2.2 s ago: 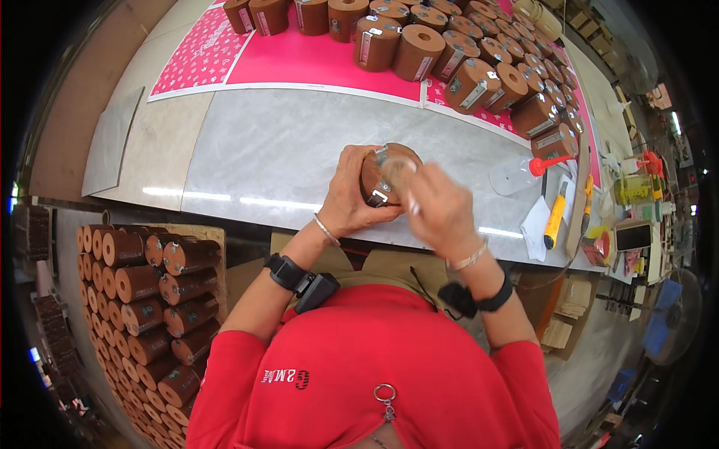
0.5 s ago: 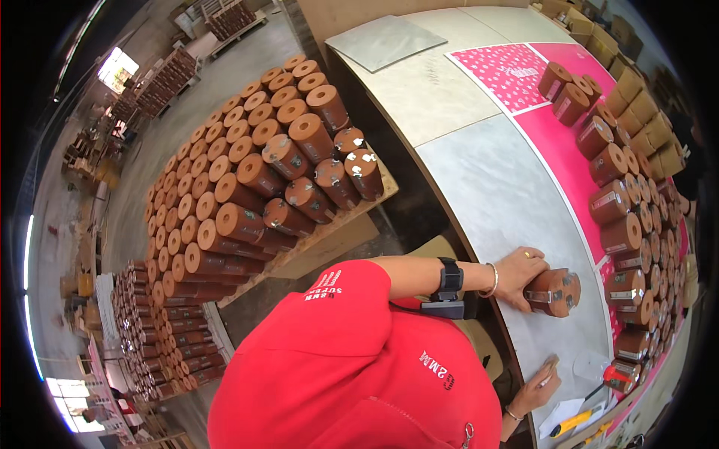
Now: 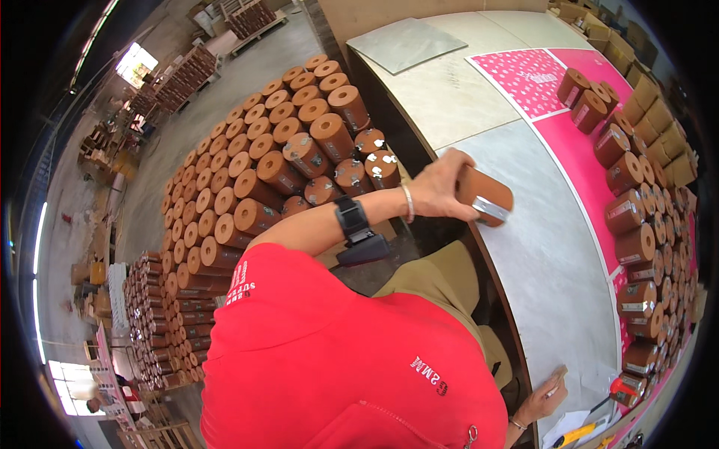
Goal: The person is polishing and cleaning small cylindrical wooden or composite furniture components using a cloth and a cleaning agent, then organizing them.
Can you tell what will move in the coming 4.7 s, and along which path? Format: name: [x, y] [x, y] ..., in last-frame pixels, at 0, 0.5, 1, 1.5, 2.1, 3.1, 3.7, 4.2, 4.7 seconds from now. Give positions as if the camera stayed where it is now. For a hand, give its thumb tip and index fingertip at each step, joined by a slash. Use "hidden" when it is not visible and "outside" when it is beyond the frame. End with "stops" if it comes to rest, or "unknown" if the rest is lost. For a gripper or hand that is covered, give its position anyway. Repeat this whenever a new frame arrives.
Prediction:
brown cylinder with metal strips: [484, 196] [480, 192] [515, 205] [516, 212] stops
brown cylinder with metal strips: [306, 155] [306, 155] [306, 155] [303, 149] [299, 150] [332, 180] [303, 157] [305, 155] [309, 156]
left hand: [474, 217]/[471, 165] [475, 210]/[463, 164] [501, 234]/[497, 179] [330, 154]/[293, 133] [312, 156]/[278, 135] [328, 204]/[318, 162] [300, 175]/[291, 135] [303, 162]/[287, 134] [453, 203]/[459, 139]

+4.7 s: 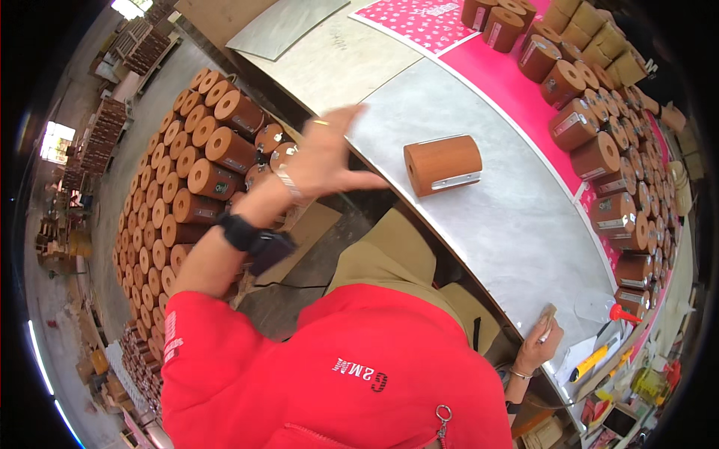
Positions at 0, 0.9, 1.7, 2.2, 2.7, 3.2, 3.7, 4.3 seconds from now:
brown cylinder with metal strips: [443, 165] [260, 118] [262, 122] stops
brown cylinder with metal strips: [574, 123] [574, 123] [574, 123] [563, 128] [516, 216] [514, 220] [524, 214] [512, 223]
small tan polishing cloth wad with white stick: [547, 319] [551, 321] [535, 322] [532, 324] [561, 293] [511, 234] [498, 208] [535, 223]
left hand: [372, 177]/[357, 106] [270, 125]/[246, 97] [515, 115]/[510, 63] [564, 153]/[551, 110] [505, 251]/[510, 184] [501, 255]/[508, 195] [498, 257]/[511, 202] [504, 260]/[510, 198]
right hand: [546, 321]/[551, 316] [547, 326]/[553, 317] [529, 327]/[542, 321] [527, 328]/[541, 321] [557, 298]/[565, 283] [513, 241]/[517, 223] [503, 226]/[506, 207] [532, 233]/[538, 221]

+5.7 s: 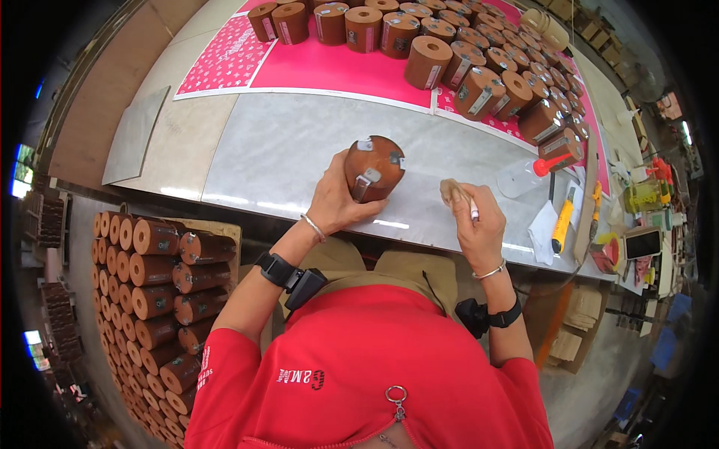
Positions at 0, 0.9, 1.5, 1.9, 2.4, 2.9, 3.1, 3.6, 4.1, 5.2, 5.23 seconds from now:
brown cylinder with metal strips: [374, 169] [387, 170] [398, 178] [393, 190] [404, 181] [406, 178] [403, 188] [410, 186] [401, 195] stops
small tan polishing cloth wad with white stick: [454, 194] [418, 145] [368, 189] [410, 172] [444, 151] [376, 186] [422, 164] [380, 193] [422, 173] [407, 191] [427, 180]
left hand: [384, 204]/[355, 147] [383, 208]/[358, 158] [383, 220]/[357, 170] [388, 231]/[367, 172] [379, 216]/[374, 164] [390, 218]/[372, 165] [389, 219]/[383, 165] [390, 222]/[374, 164] [389, 230]/[375, 172] [386, 234]/[381, 180] [385, 232]/[387, 179]
right hand: [454, 194]/[457, 187] [410, 155]/[408, 148] [387, 179]/[385, 175] [408, 176]/[406, 170] [431, 159]/[433, 155] [388, 183]/[384, 176] [421, 168]/[417, 163] [401, 187]/[401, 184] [423, 180]/[424, 169] [402, 203]/[402, 194] [423, 192]/[423, 184]

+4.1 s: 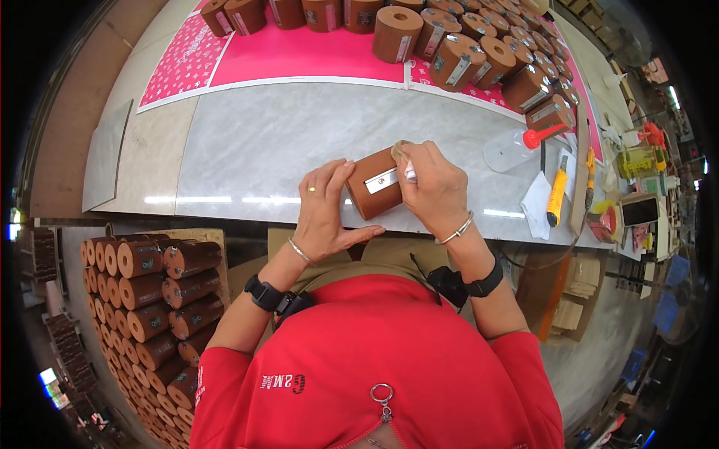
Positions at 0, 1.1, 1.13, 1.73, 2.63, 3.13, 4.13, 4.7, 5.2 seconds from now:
brown cylinder with metal strips: [380, 183] [385, 183] [385, 185] [389, 177] [369, 175] [373, 175] [156, 247] [176, 360] hidden
small tan polishing cloth wad with white stick: [401, 156] [386, 179] [407, 164] [429, 152] [363, 141] [376, 154] [482, 186] stops
left hand: [372, 220]/[349, 160] [370, 224]/[357, 167] [368, 222]/[363, 166] [381, 211]/[355, 145] [390, 204]/[367, 140] [392, 202]/[374, 141] [177, 256]/[133, 233] [184, 358]/[157, 370] [167, 338]/[135, 341]
right hand: [403, 163]/[403, 151] [382, 191]/[380, 183] [403, 178]/[403, 169] [434, 152]/[436, 145] [368, 157]/[361, 145] [382, 168]/[378, 156] [479, 186]/[480, 180] stops

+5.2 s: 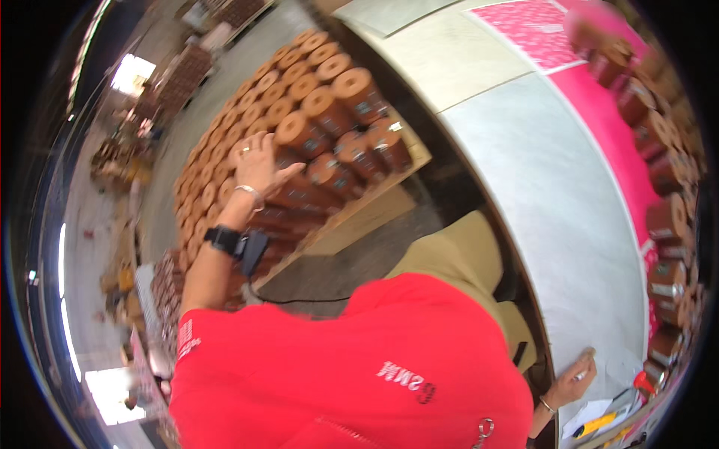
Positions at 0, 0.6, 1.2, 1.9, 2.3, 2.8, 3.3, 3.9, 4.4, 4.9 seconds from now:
brown cylinder with metal strips: [608, 64] [608, 64] [608, 64] [585, 76] [582, 86] [580, 108] [596, 168] [579, 290] [583, 293] [573, 289]
brown cylinder with metal strips: [584, 36] [584, 36] [570, 42] [554, 50] [552, 53] [555, 46] [577, 64] stops
brown cylinder with metal strips: [603, 43] [603, 43] [598, 42] [594, 54] [593, 67] [597, 96] [599, 101] stops
small tan polishing cloth wad with white stick: [586, 359] [568, 359] [541, 377] [557, 369] [566, 362] [573, 357] [572, 357] [599, 294] [565, 303] [599, 259]
left hand: [294, 173]/[265, 143] [564, 76]/[552, 32] [608, 54]/[580, 29] [597, 67]/[568, 35] [594, 74]/[565, 46] [590, 108]/[578, 63] [583, 194]/[580, 144] [555, 316]/[586, 270] [558, 311]/[587, 269] [555, 318]/[586, 269]
right hand: [584, 359]/[589, 354] [566, 355]/[574, 354] [541, 372]/[531, 377] [552, 363]/[561, 360] [562, 362]/[572, 360] [570, 356]/[578, 355] [570, 354]/[580, 352] [590, 299]/[599, 294] [564, 306]/[573, 300] [596, 268]/[601, 264]

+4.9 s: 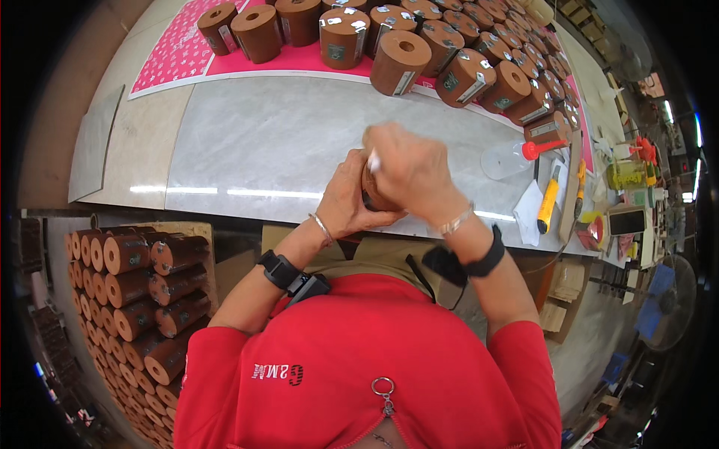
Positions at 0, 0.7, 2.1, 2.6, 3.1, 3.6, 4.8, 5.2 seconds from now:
brown cylinder with metal strips: [382, 185] [390, 178] [386, 184] [386, 185] [377, 177] [394, 171] [369, 155] [350, 162]
small tan polishing cloth wad with white stick: [371, 144] [401, 123] [394, 122] [392, 121] [393, 122] [371, 186] [407, 146] [395, 129]
left hand: [400, 216]/[380, 155] [378, 194]/[388, 169] [375, 177]/[381, 170] [379, 171]/[383, 164] [318, 154]/[314, 158] [391, 216]/[377, 153] [374, 189]/[344, 135] [364, 197]/[335, 151]
right hand: [377, 152]/[378, 144] [395, 127]/[408, 125] [389, 126]/[403, 123] [388, 124]/[400, 123] [388, 127]/[400, 125] [375, 191]/[381, 179] [408, 148]/[414, 140] [376, 149]/[379, 139]

